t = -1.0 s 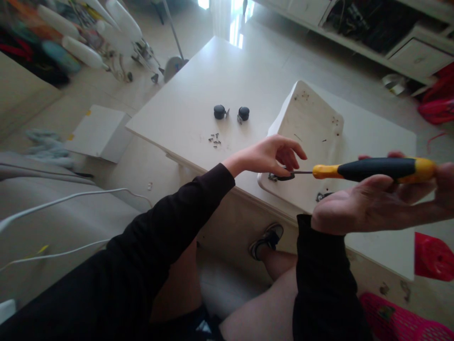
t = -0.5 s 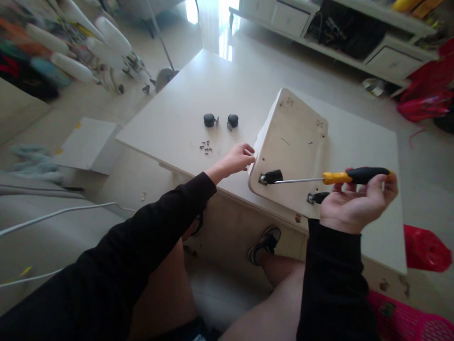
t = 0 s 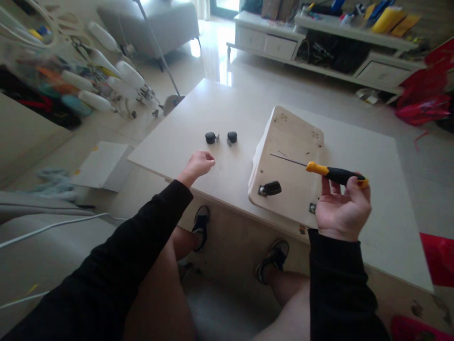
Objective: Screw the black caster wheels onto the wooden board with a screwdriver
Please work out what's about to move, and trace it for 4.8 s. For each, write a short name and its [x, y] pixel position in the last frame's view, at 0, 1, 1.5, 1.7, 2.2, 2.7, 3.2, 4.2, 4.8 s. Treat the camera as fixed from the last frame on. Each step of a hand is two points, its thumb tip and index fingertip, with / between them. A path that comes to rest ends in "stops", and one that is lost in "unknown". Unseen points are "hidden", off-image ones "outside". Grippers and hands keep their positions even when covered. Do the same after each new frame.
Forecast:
yellow and black screwdriver: [321, 170] [316, 170] [315, 186] [315, 184] [309, 181] [309, 180] [310, 180] [309, 180] hidden
small metal screw: hidden [228, 163] [254, 172] [261, 172] [262, 169] [261, 168] [260, 168] [261, 168] [262, 163]
left hand: [215, 164]/[216, 164] [230, 163]/[228, 164] [258, 175]/[254, 173] [264, 174]/[260, 172] [265, 172]/[258, 169] [263, 172]/[259, 169] [263, 171]/[259, 169] [264, 170]/[259, 169] [265, 167]/[258, 166]
right hand: [351, 177]/[357, 178] [349, 176]/[350, 179] [357, 191]/[350, 195] [356, 188]/[349, 193] [348, 183]/[343, 187] [345, 185]/[344, 188] stops

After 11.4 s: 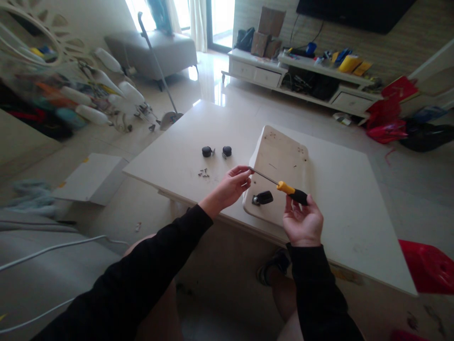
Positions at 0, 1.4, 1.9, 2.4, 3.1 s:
yellow and black screwdriver: [285, 188] [288, 188] [289, 189] [293, 188] [295, 189]
right hand: [308, 196]/[306, 197] [312, 197]/[311, 197] [314, 196]/[313, 197] [326, 189]/[318, 194] [330, 188]/[319, 194]

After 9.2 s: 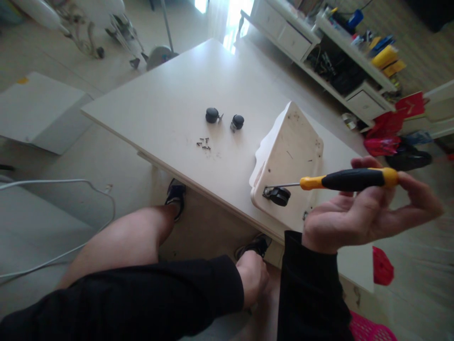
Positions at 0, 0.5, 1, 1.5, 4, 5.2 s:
yellow and black screwdriver: [327, 182] [326, 183] [326, 184] [325, 183] [263, 145] [345, 195]
small metal screw: [267, 188] [266, 187] [265, 188] [265, 188] [217, 140] [280, 172]
right hand: [374, 186]/[391, 172] [361, 184]/[396, 174] [363, 183]/[387, 177] [348, 184]/[392, 177] [270, 145]/[294, 144] [391, 205]/[392, 210]

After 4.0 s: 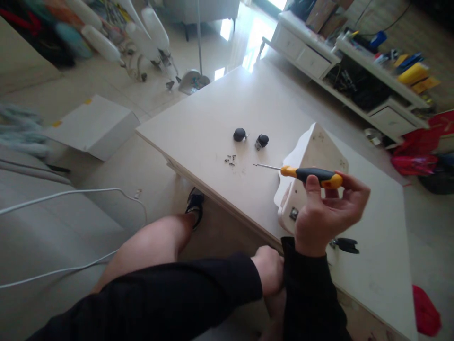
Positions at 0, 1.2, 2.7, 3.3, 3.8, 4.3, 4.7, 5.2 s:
yellow and black screwdriver: [301, 173] [384, 227] [377, 220] [375, 220] [397, 221] [368, 219] stops
small metal screw: [255, 165] [310, 195] [314, 220] [311, 219] [314, 195] [305, 194] stops
left hand: [287, 287]/[287, 279] [299, 188]/[300, 188] [297, 187]/[299, 188] [297, 186]/[298, 186] [298, 189]/[298, 189] [307, 196]/[304, 195] stops
right hand: [309, 175]/[334, 176] [444, 245]/[444, 250] [414, 225]/[449, 222] [400, 223]/[448, 222] [446, 238]/outside [422, 232]/[428, 241] [423, 232]/[427, 241] [425, 233]/[429, 242]

